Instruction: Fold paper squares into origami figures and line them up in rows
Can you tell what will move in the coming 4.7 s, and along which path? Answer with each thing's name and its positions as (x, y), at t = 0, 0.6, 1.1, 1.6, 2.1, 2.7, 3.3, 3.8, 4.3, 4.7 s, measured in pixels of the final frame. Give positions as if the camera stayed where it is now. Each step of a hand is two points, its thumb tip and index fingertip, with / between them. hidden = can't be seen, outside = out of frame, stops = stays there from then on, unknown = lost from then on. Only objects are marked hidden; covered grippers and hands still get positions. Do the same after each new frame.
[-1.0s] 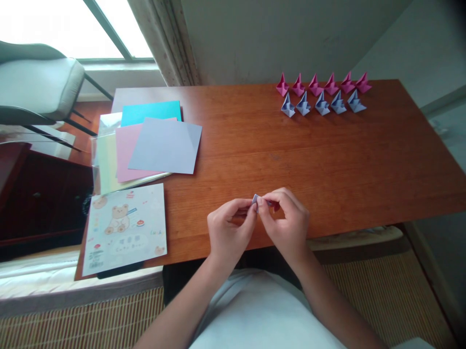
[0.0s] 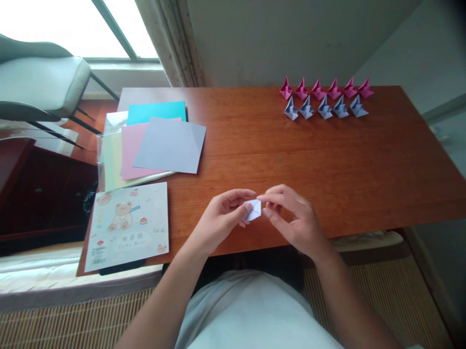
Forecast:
lavender origami boat: (253, 209) (253, 211) (256, 203) (255, 202) (256, 200) (255, 199) (251, 201) (250, 198) stops
left hand: (257, 204)/(257, 198) (261, 209)/(253, 206) (262, 209)/(257, 213) (261, 205)/(252, 200) (259, 209)/(249, 203) (256, 205)/(246, 208) (263, 208)/(255, 206) (255, 199)/(250, 204) stops
right hand: (267, 210)/(258, 204) (256, 212)/(259, 214) (260, 206)/(261, 213) (260, 205)/(258, 200) (263, 199)/(261, 195) (263, 200)/(260, 198) (257, 203)/(255, 201) (263, 196)/(261, 205) (258, 196)/(259, 205) (256, 198)/(258, 205)

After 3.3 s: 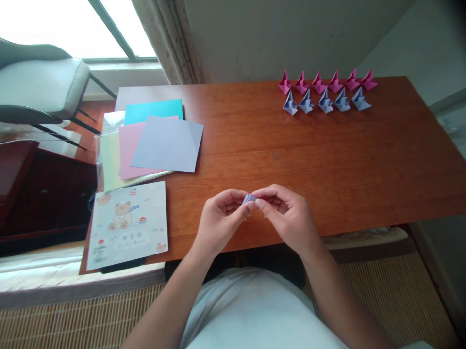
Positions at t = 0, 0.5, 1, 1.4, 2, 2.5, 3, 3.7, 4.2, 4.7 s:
left hand: (261, 206)/(254, 204) (253, 197)/(248, 202) (255, 198)/(250, 200) (255, 198)/(249, 199) (258, 204)/(248, 215) (259, 212)/(250, 220) (255, 203)/(249, 212) (250, 207)/(249, 211) (251, 207)/(251, 211) (245, 206)/(253, 208)
right hand: (255, 201)/(253, 199) (261, 194)/(259, 203) (257, 194)/(258, 203) (254, 196)/(256, 203) (255, 203)/(254, 208) (255, 206)/(255, 211) (255, 204)/(253, 208) (255, 207)/(254, 210) (258, 207)/(255, 209) (263, 207)/(256, 208)

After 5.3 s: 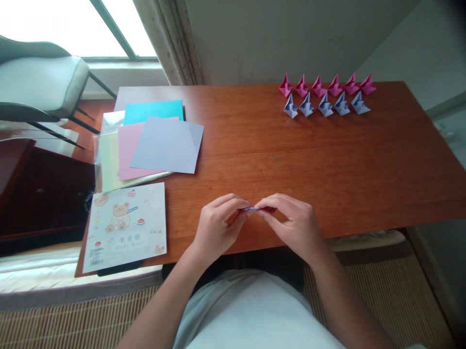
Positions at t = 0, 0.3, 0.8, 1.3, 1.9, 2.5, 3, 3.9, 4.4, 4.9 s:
left hand: (247, 210)/(252, 213) (249, 210)/(254, 211) (246, 211)/(253, 212) (247, 212)/(250, 214) (246, 212)/(253, 208) (247, 210)/(254, 210) (243, 209)/(252, 211) (231, 211)/(232, 210) (235, 211)/(241, 211) (232, 208)/(239, 205)
right hand: (260, 211)/(257, 212) (262, 210)/(257, 211) (260, 211)/(255, 212) (259, 212)/(258, 212) (259, 210)/(256, 211) (257, 210)/(254, 212) (265, 209)/(262, 213) (281, 210)/(283, 214) (273, 211)/(270, 213) (268, 211)/(265, 206)

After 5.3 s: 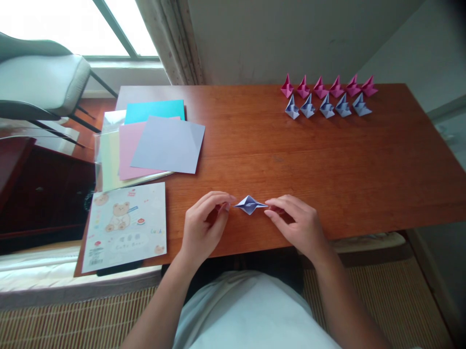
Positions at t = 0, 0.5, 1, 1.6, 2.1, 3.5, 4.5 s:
lavender origami boat: (250, 205) (250, 205) (249, 204) (250, 208) (250, 205) (254, 195) (240, 203)
left hand: (227, 207)/(236, 204) (227, 206)/(234, 202) (228, 206)/(235, 203) (227, 205)/(233, 201) (226, 205)/(234, 201) (233, 206)/(238, 203) (247, 204)/(244, 196)
right hand: (269, 211)/(265, 207) (269, 209)/(265, 208) (268, 209)/(265, 211) (268, 211)/(265, 209) (268, 209)/(265, 210) (271, 204)/(269, 207) (258, 218)/(255, 219)

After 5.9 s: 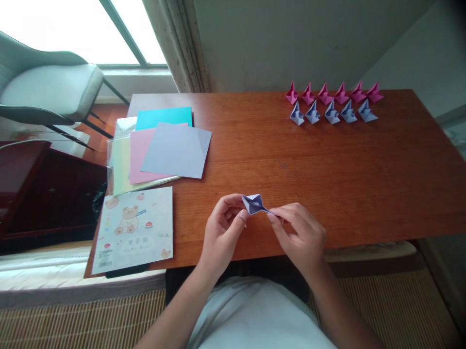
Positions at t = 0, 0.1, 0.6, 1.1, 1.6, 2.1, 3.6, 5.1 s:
lavender origami boat: (253, 204) (259, 199) (265, 196) (267, 196) (303, 177) (393, 122) (385, 108) (385, 108)
lavender paper square: (178, 151) (178, 151) (178, 151) (178, 151) (178, 151) (178, 151) (178, 151) (263, 175)
left hand: (249, 209)/(247, 202) (246, 212)/(246, 205) (228, 225)/(212, 196) unknown
right hand: (272, 216)/(269, 217) (274, 213)/(272, 215) (281, 209)/(280, 209) (282, 208)/(281, 210) (317, 191)/(316, 191) (404, 129)/(400, 133) unknown

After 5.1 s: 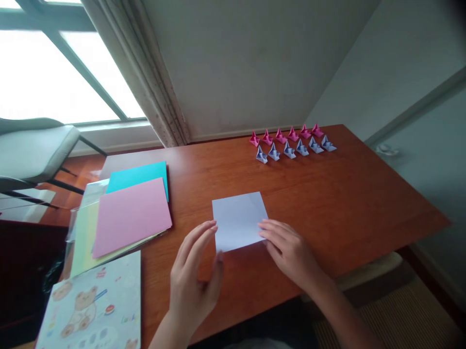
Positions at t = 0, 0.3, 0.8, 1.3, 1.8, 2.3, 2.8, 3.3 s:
lavender paper square: (240, 221) (241, 228) (234, 238) (229, 240) (229, 237) (230, 238) (242, 242) (252, 252)
left hand: (217, 254)/(218, 231) (229, 256)/(228, 236) (213, 254)/(209, 233) (251, 287)/(253, 254) (256, 271)/(247, 239) (254, 270)/(246, 240) (230, 251)/(215, 221) (229, 248)/(224, 241)
right hand: (269, 239)/(257, 237) (270, 243)/(261, 232) (262, 238)/(259, 221) (253, 234)/(246, 225) (251, 229)/(242, 214) (250, 229)/(248, 223) (271, 230)/(271, 230) (282, 234)/(282, 234)

